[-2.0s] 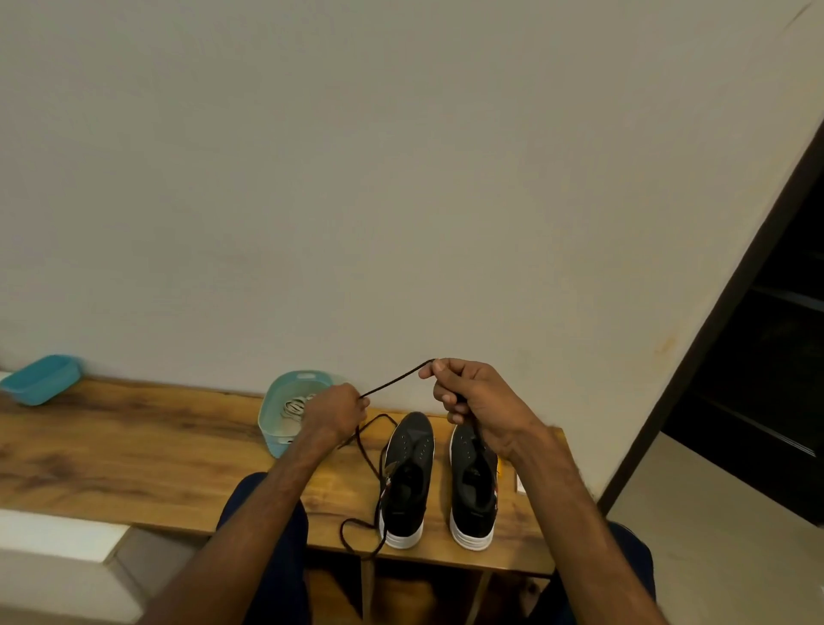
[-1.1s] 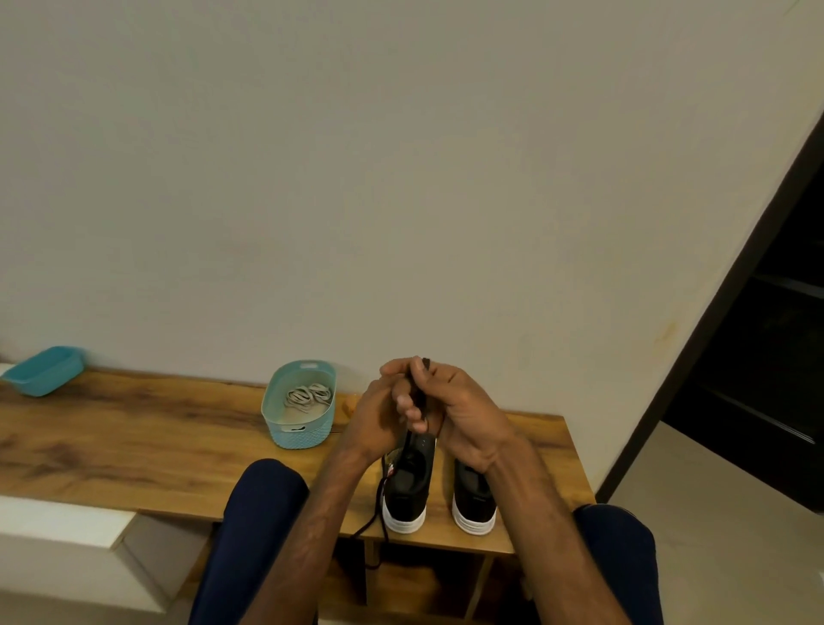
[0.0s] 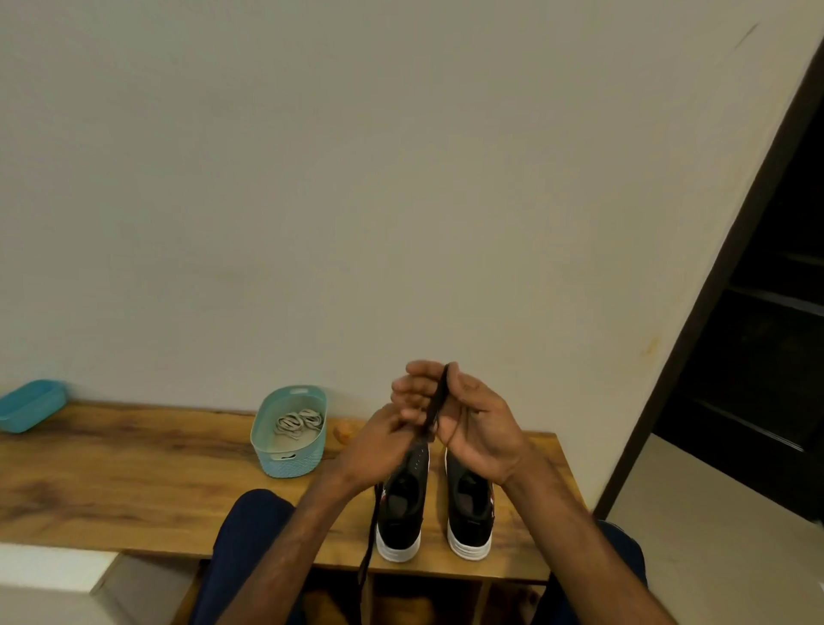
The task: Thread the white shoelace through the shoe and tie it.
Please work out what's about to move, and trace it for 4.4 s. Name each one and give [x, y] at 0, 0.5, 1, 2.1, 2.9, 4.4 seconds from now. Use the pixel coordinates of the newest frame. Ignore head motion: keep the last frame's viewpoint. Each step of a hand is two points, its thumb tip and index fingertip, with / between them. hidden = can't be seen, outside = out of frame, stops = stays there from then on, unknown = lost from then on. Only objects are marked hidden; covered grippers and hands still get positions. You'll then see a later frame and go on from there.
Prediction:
black shoelace: [438, 397] [416, 440] [438, 387] [424, 449] [435, 403] [412, 439]
left hand: [434, 415]/[438, 436] [412, 392]/[404, 410] [429, 426]/[425, 452] [419, 402]/[407, 417] [417, 401]/[422, 415] [407, 423]/[411, 439]
right hand: [443, 362]/[401, 372] [417, 397]/[383, 453] [450, 359]/[400, 370] [455, 387]/[391, 461] [452, 352]/[388, 397] [403, 417]/[379, 439]

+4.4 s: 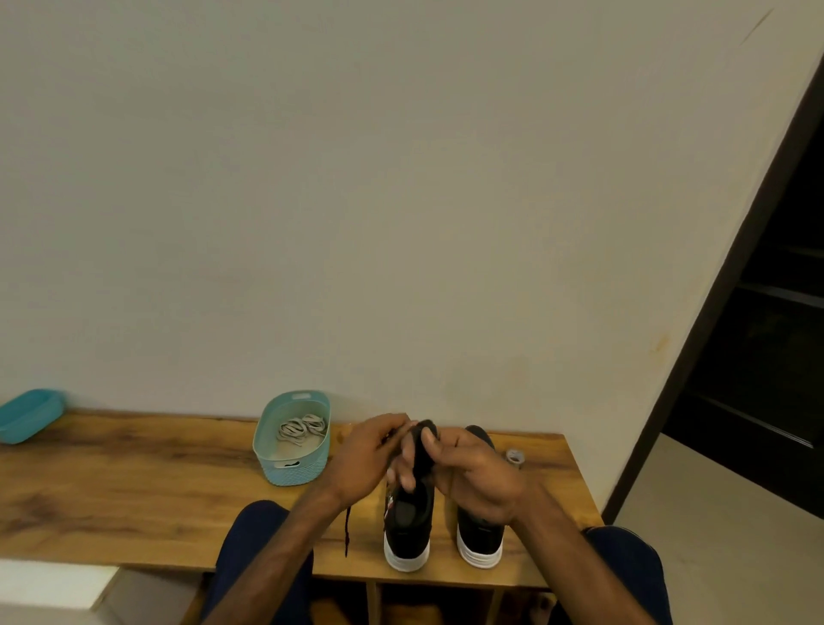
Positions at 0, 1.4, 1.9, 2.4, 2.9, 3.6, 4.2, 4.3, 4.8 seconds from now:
black shoelace: [424, 448] [413, 457] [419, 452] [417, 475] [405, 472] [363, 432] [314, 390] [310, 381] [267, 447]
left hand: [418, 431]/[423, 447] [409, 456]/[410, 456] [409, 449]/[388, 448] [424, 462]/[424, 480] [412, 454]/[408, 475] [363, 423]/[372, 429] [298, 384]/[322, 393] [263, 386]/[280, 401] [260, 449]/[255, 453]
right hand: [415, 426]/[390, 450] [401, 464]/[395, 471] [403, 459]/[404, 486] [403, 482]/[389, 487] [394, 473]/[392, 490] [371, 421]/[360, 432] [322, 376]/[312, 381] [315, 369]/[305, 375] [266, 463]/[274, 459]

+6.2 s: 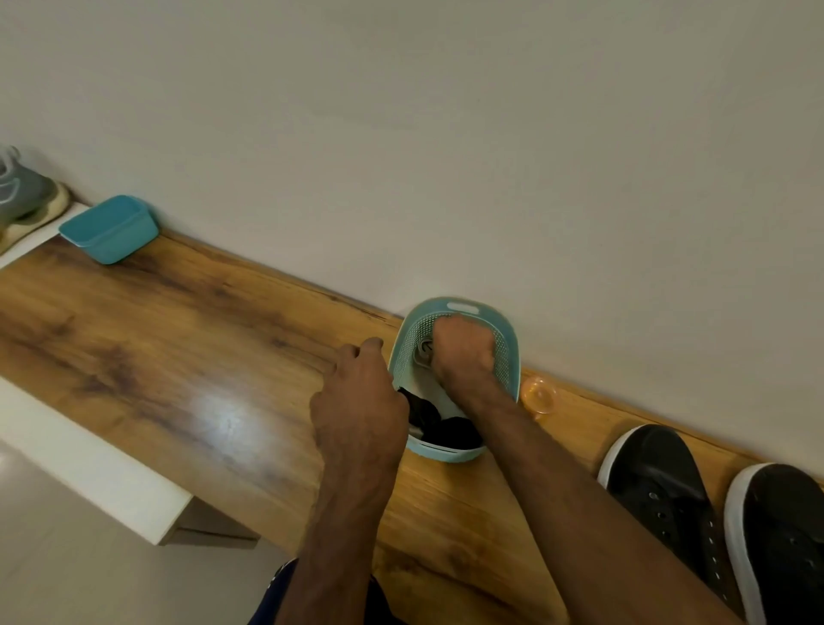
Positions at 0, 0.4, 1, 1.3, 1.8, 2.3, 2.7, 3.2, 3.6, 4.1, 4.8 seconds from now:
white shoelace: [426, 350] [423, 350] [464, 309] [552, 231] [602, 164] [476, 274] [457, 331] [453, 269] [497, 168] outside [658, 353]
left hand: [382, 379]/[374, 328] [396, 375]/[388, 327] [392, 362]/[383, 319] [412, 378]/[406, 331] [455, 377]/[447, 341] [453, 280]/[455, 257] [442, 293]/[454, 293] [451, 223]/[476, 216] [433, 237]/[425, 195] [509, 288]/[516, 299] [544, 326]/[575, 294]
right hand: [444, 342]/[442, 338] [435, 343]/[437, 342] [482, 285]/[491, 287] [587, 213]/[581, 218] [632, 119]/[625, 118] [484, 270]/[482, 261] [486, 292]/[471, 289] [437, 318]/[439, 293] [558, 85]/[504, 109] outside [681, 226]/[644, 282]

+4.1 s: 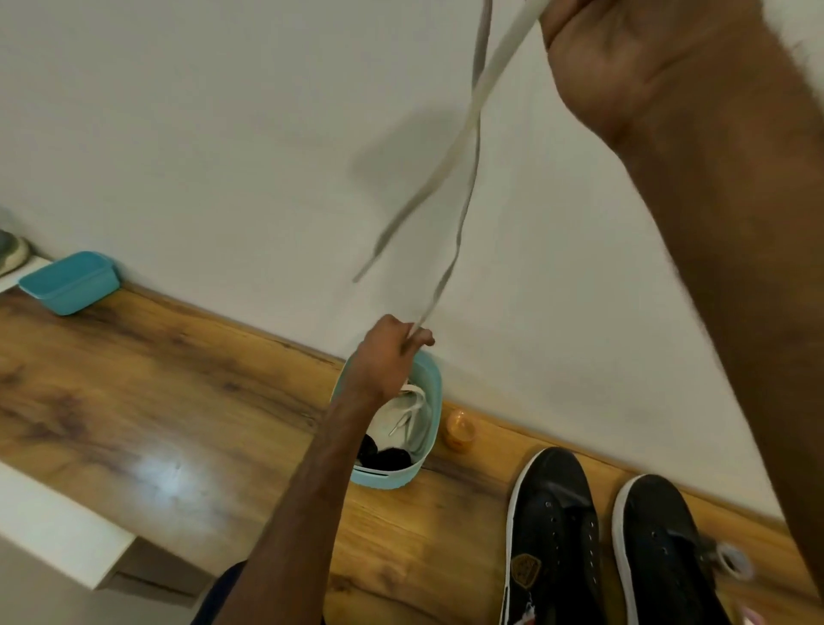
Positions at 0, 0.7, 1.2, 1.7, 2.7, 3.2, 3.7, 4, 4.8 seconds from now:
white shoelace: [476, 116] [521, 381] [538, 419] [585, 446] [658, 518] outside outside outside outside
left hand: [424, 334]/[432, 343] [445, 363]/[466, 338] [412, 382]/[428, 378] [393, 396]/[401, 384] [616, 541]/[617, 554] outside outside outside outside
right hand: outside [523, 291]/[502, 329] [541, 334]/[520, 370] [582, 366]/[562, 407] [745, 441]/[697, 470] outside outside outside outside

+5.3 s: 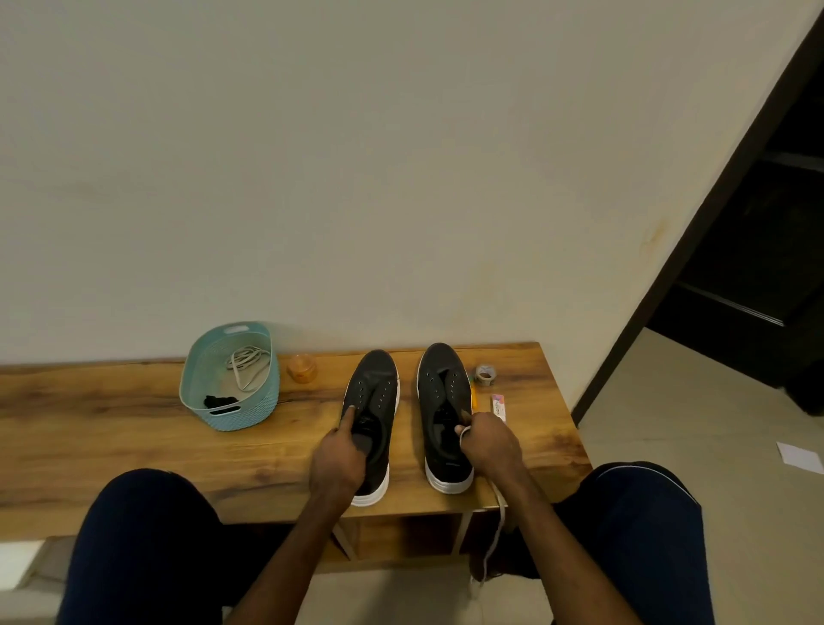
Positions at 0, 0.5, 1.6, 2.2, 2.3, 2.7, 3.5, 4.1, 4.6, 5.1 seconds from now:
white shoelace: [500, 505] [460, 524] [458, 455] [458, 452] [458, 452] [457, 443] [458, 449] [458, 451] [402, 386] [416, 391]
black sneaker with white sole: [371, 423] [343, 428] [335, 432] stops
black sneaker with white sole: [444, 417] [413, 441] stops
left hand: [349, 443]/[345, 400] [319, 444]/[309, 405] [418, 396]/[421, 389] [423, 394]/[426, 388] [423, 394]/[425, 390] [406, 379]/[408, 379] [412, 390]/[403, 381] [407, 388]/[409, 384] [354, 350]/[359, 351] [400, 385]/[397, 386]
right hand: [458, 429]/[466, 435] [433, 464]/[433, 458] [439, 395]/[439, 395] [434, 398]/[433, 385] [433, 396]/[434, 382] [424, 383]/[422, 385] [419, 390]/[419, 393] [414, 388]/[413, 386] [416, 399]/[411, 381] [418, 399]/[412, 381]

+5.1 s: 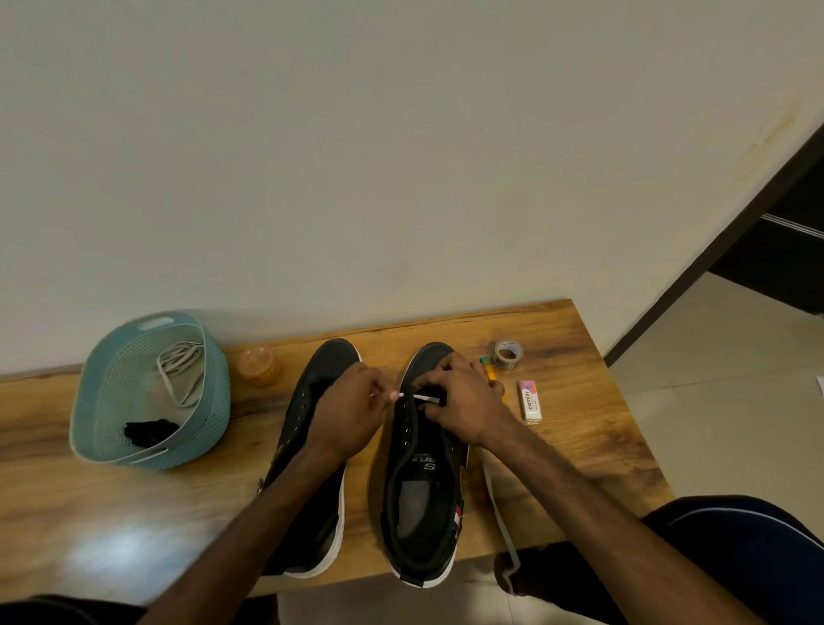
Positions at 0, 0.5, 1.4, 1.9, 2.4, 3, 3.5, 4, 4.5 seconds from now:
white shoelace: [418, 397] [400, 391] [399, 392] [402, 393] [387, 388] [416, 396] [393, 402] [392, 418] [382, 400]
left hand: [395, 389]/[391, 393] [334, 333]/[350, 339] [346, 357]/[350, 360] [396, 394]/[397, 365] [310, 345]/[312, 347] [399, 388]/[395, 383] [311, 378]/[319, 389] [315, 435]/[335, 422] [427, 461]/[411, 413]
right hand: [422, 406]/[410, 379] [421, 406]/[410, 380] [419, 405]/[410, 381] [420, 405]/[410, 379] [416, 406]/[408, 381] [419, 404]/[410, 380] [451, 408]/[464, 400] [455, 430]/[467, 435] [474, 398]/[471, 411]

